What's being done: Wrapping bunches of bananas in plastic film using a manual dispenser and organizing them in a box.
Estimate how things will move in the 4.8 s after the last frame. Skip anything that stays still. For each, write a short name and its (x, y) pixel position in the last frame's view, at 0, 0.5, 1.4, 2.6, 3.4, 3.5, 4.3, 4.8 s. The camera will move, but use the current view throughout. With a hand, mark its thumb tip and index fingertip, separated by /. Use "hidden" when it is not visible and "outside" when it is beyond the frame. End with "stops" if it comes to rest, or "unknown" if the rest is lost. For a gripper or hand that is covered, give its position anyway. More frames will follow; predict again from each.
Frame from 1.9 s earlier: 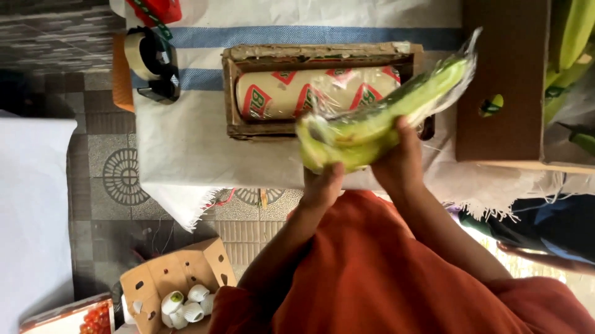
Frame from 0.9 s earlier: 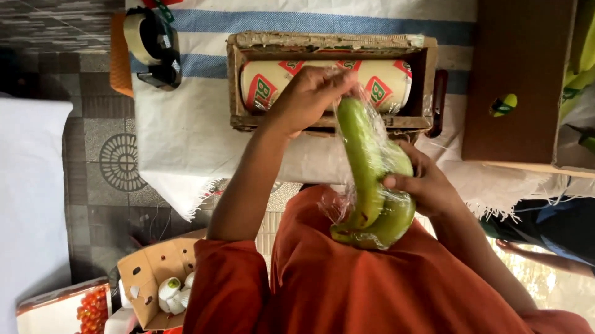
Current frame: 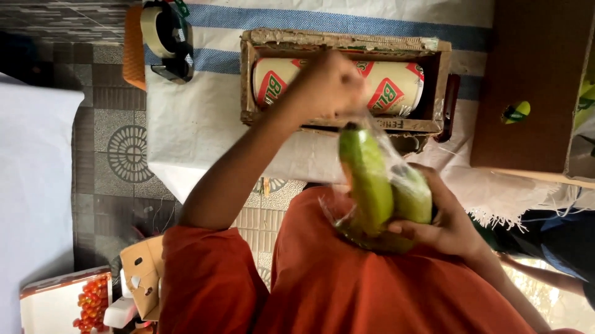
large green banana pair in plastic film: (381, 193) (400, 165) (462, 101) (485, 93) (476, 85) (478, 71) (440, 81) (445, 59)
left hand: (361, 89)/(347, 105) (377, 156)/(376, 164) (363, 101)/(371, 120) (383, 120)/(391, 127) (380, 133)/(363, 98) (385, 131)/(361, 99) (431, 42)/(440, 37) (415, 79)/(426, 72)
right hand: (395, 231)/(401, 169) (406, 188)/(423, 135) (486, 120)/(463, 77) (523, 103)/(469, 74) (553, 88)/(509, 24) (525, 113)/(454, 38) (462, 84)/(411, 67) (478, 54)/(415, 63)

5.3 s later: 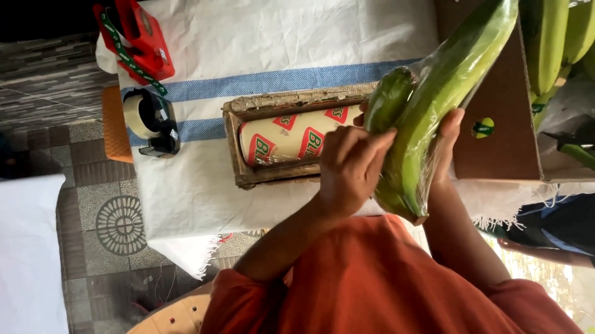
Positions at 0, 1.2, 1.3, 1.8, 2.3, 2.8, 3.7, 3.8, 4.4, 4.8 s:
large green banana pair in plastic film: (430, 109) (432, 122) (432, 123) (380, 107) (372, 97) (391, 118) (421, 90) (419, 90) (414, 102) (403, 128)
left hand: (387, 138)/(395, 131) (367, 130)/(349, 95) (372, 142)/(346, 101) (370, 166)/(366, 144) (357, 160)/(334, 138) (338, 169)/(340, 128) (429, 148)/(418, 150) (429, 144)/(423, 148) (445, 127)/(440, 124) (443, 112)/(439, 109)
right hand: (453, 99)/(390, 88) (490, 95)/(402, 84) (485, 93)/(395, 84) (477, 92)/(498, 44) (420, 80)/(424, 92) (492, 59)/(421, 69) (454, 75)/(403, 70) (448, 77)/(400, 73) (433, 86)/(404, 102) (422, 107)/(386, 121)

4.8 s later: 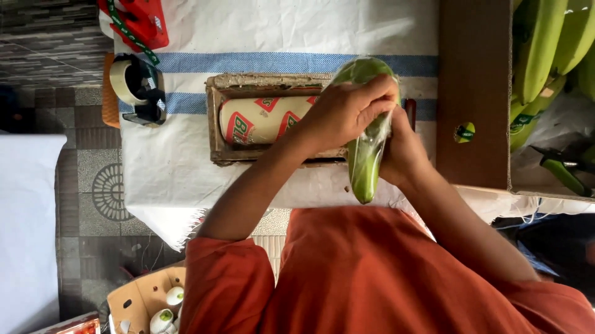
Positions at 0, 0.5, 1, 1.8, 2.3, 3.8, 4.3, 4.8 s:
large green banana pair in plastic film: (370, 121) (379, 113) (377, 97) (370, 73) (309, 85) (205, 9) stops
left hand: (395, 105)/(391, 101) (399, 105)/(397, 99) (379, 128)/(377, 125) (376, 120)/(338, 92) (309, 101)/(313, 94) (193, 6)/(193, 23) outside (457, 88)/(442, 94)
right hand: (389, 101)/(355, 112) (394, 115)/(362, 119) (397, 109)/(366, 110) (375, 144)/(388, 94) (340, 133)/(337, 104) (320, 165)/(315, 161) (339, 173)/(332, 170) outside

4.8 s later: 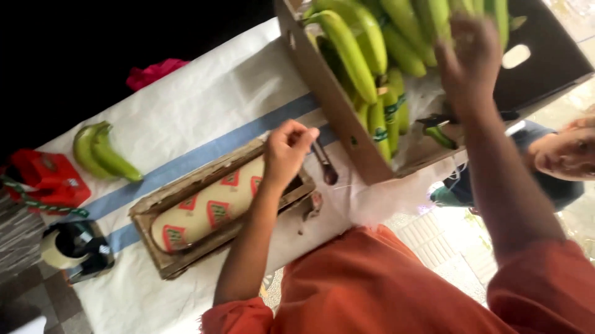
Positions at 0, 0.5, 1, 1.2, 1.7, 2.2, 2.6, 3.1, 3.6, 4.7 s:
small green banana pair with sticker: (435, 20) (439, 13) (384, 75) (297, 214) (270, 241) (262, 228) stops
Bliss plastic film roll: (212, 206) (212, 206) (212, 206) (212, 206) (212, 206) (208, 185) (217, 180) (216, 183) (216, 183) (210, 192)
worn cardboard film dispenser box: (221, 206) (221, 206) (221, 206) (221, 206) (229, 197) (219, 181) (220, 179) (216, 184) stops
left hand: (315, 131)/(308, 140) (363, 156)/(359, 170) (319, 178)/(319, 173) (219, 224)/(217, 219) (233, 246)/(213, 235) (216, 222)/(202, 212) (176, 208)/(155, 201) (171, 204)/(156, 193) (257, 166)/(260, 169) (203, 172)/(202, 173)
right hand: (441, 39)/(452, 27) (419, 22)/outside (390, 127)/(401, 44) (334, 238)/(315, 205) (300, 251)/(273, 223) (291, 232)/(265, 210) (284, 177)/(275, 174) (274, 146)/(272, 148) (279, 137)/(276, 141) (240, 177)/(239, 177)

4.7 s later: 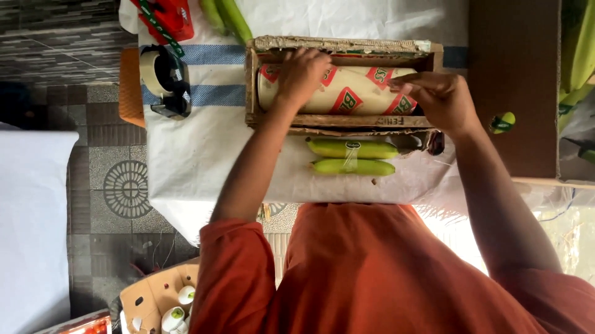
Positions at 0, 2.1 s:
left hand: (328, 68)/(326, 69) (389, 60)/(396, 65)
right hand: (401, 86)/(394, 87) (418, 91)/(425, 107)

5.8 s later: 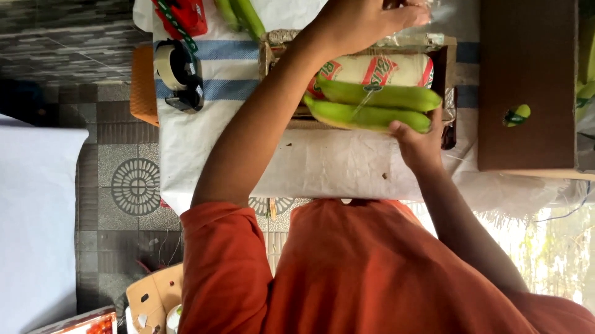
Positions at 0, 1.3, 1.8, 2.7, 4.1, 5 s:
small green banana pair with sticker: (374, 106) (381, 104) (379, 108) (368, 94) (351, 92) (342, 111)
left hand: (424, 16)/(415, 22) (345, 117)/(346, 123) (345, 116)/(342, 123) (341, 114)/(333, 96) (290, 85)/(310, 80) (274, 95)/(310, 72)
right hand: (395, 126)/(416, 94) (407, 121)/(426, 100) (406, 125)/(425, 101) (438, 108)/(405, 112) (425, 111)/(425, 96) (400, 95)/(375, 110)

